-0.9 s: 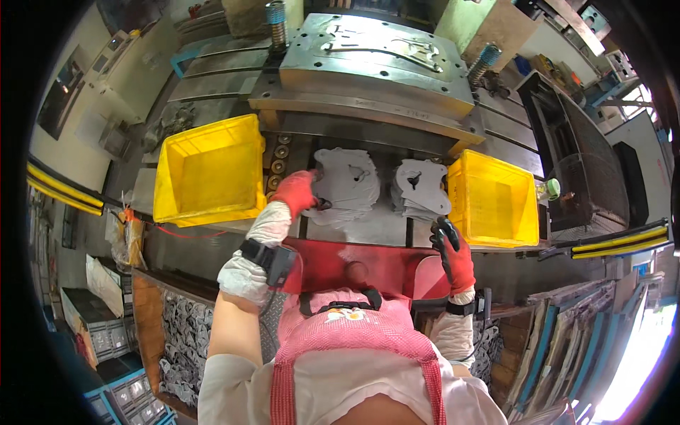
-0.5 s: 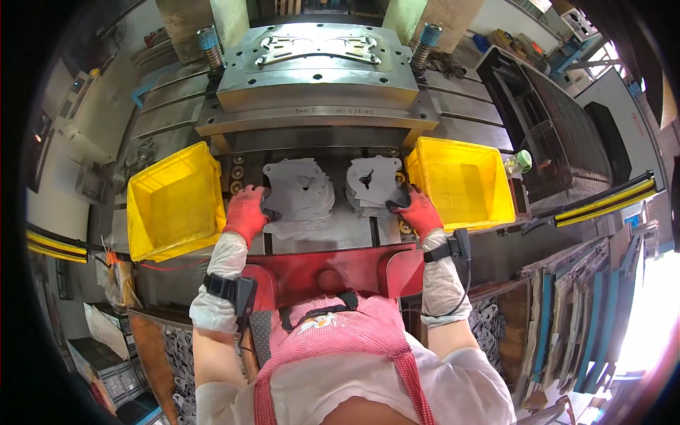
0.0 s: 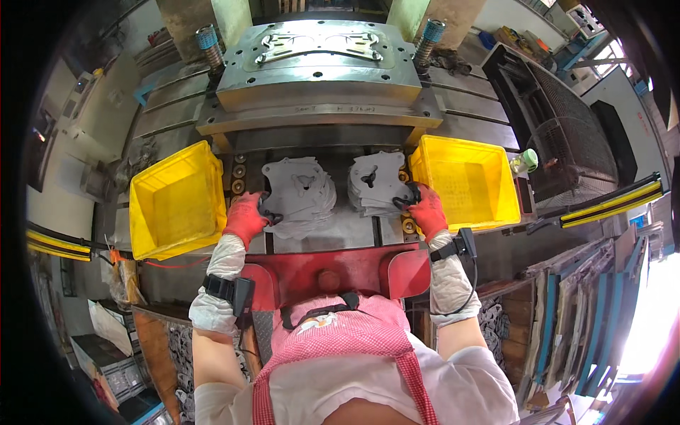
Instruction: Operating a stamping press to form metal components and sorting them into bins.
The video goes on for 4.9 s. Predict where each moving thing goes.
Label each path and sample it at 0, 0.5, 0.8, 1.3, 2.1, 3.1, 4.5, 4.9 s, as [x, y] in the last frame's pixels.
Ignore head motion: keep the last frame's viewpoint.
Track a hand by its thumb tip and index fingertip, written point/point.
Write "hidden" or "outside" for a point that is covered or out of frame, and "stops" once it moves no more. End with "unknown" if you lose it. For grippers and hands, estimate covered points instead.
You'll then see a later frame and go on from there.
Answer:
flat gray metal plate with cutout: [378, 180] [384, 192] [383, 191] [381, 193] [382, 197] [358, 39] [345, 44] [345, 44]
flat gray metal plate with cutout: [294, 185] [294, 185] [294, 185] [288, 188] [292, 195] [267, 82] [282, 39] [277, 41]
left hand: [268, 223]/[262, 193] [273, 224]/[263, 190] [269, 226]/[263, 192] [258, 210]/[251, 198] [280, 235]/[261, 205] [251, 124]/[240, 93] [275, 69]/[264, 50] [275, 63]/[258, 52]
right hand: [402, 204]/[411, 186] [394, 224]/[413, 205] [396, 224]/[417, 206] [407, 224]/[408, 215] [383, 239]/[406, 213] [381, 65]/[387, 50] [381, 156]/[388, 120] [395, 188]/[399, 167]

